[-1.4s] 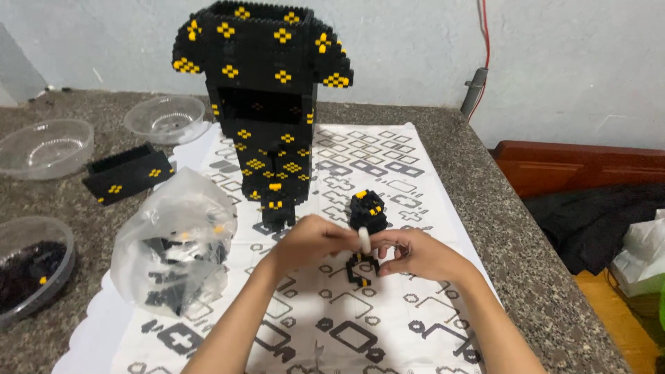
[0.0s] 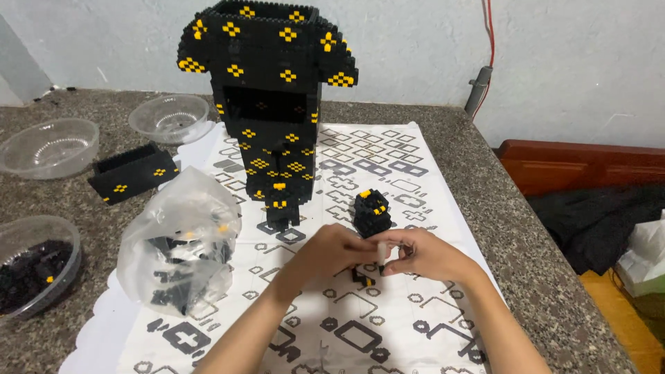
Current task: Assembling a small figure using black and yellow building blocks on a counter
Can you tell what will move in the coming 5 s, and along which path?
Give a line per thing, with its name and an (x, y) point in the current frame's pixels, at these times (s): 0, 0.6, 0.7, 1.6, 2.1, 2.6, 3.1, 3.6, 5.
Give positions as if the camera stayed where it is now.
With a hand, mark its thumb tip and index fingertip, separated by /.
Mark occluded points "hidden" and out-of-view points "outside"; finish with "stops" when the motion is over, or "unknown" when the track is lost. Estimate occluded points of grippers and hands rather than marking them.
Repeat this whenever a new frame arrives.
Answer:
small black and yellow block ring: (367, 271) (369, 265) (369, 262) (373, 244) (373, 236) (374, 236) (375, 237) (380, 225) (381, 232)
small white plastic tool: (382, 251) (392, 248) (390, 246) (345, 235) stops
left hand: (380, 259)/(381, 251) (340, 233)/(346, 231) (340, 227)/(343, 229) (361, 237)/(367, 227) (360, 231)/(361, 221) (362, 232)/(364, 221) (362, 230)/(364, 220) (366, 232)/(365, 212) (370, 238)/(369, 221)
right hand: (386, 272)/(371, 248) (384, 275)/(371, 247) (386, 273)/(372, 246) (390, 259)/(374, 235) (391, 252)/(378, 232) (392, 251)/(380, 231) (394, 251)/(382, 232) (396, 242)/(387, 220) (396, 238)/(386, 220)

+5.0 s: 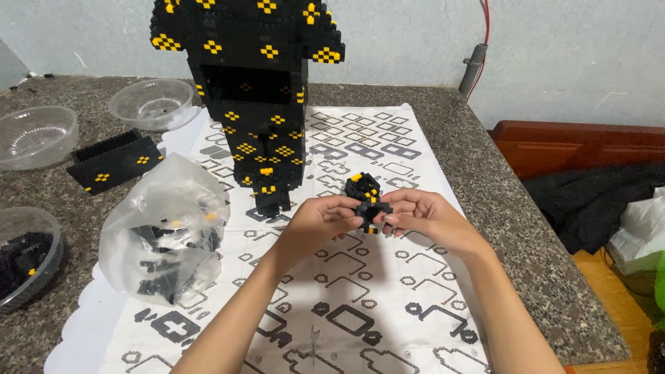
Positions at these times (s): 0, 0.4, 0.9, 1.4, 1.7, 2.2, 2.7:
small black and yellow block ring: (372, 215) (353, 203) (257, 143) (323, 173) stops
left hand: (361, 221)/(360, 204) (334, 197)/(338, 185) (253, 161)/(247, 140) (304, 176)/(306, 155) (306, 177)/(310, 156) stops
right hand: (388, 220)/(377, 203) (379, 228)/(366, 212) (275, 241)/(266, 229) (194, 269)/(188, 240) (195, 270)/(195, 243) (203, 259)/(198, 245) (226, 259)/(189, 241)

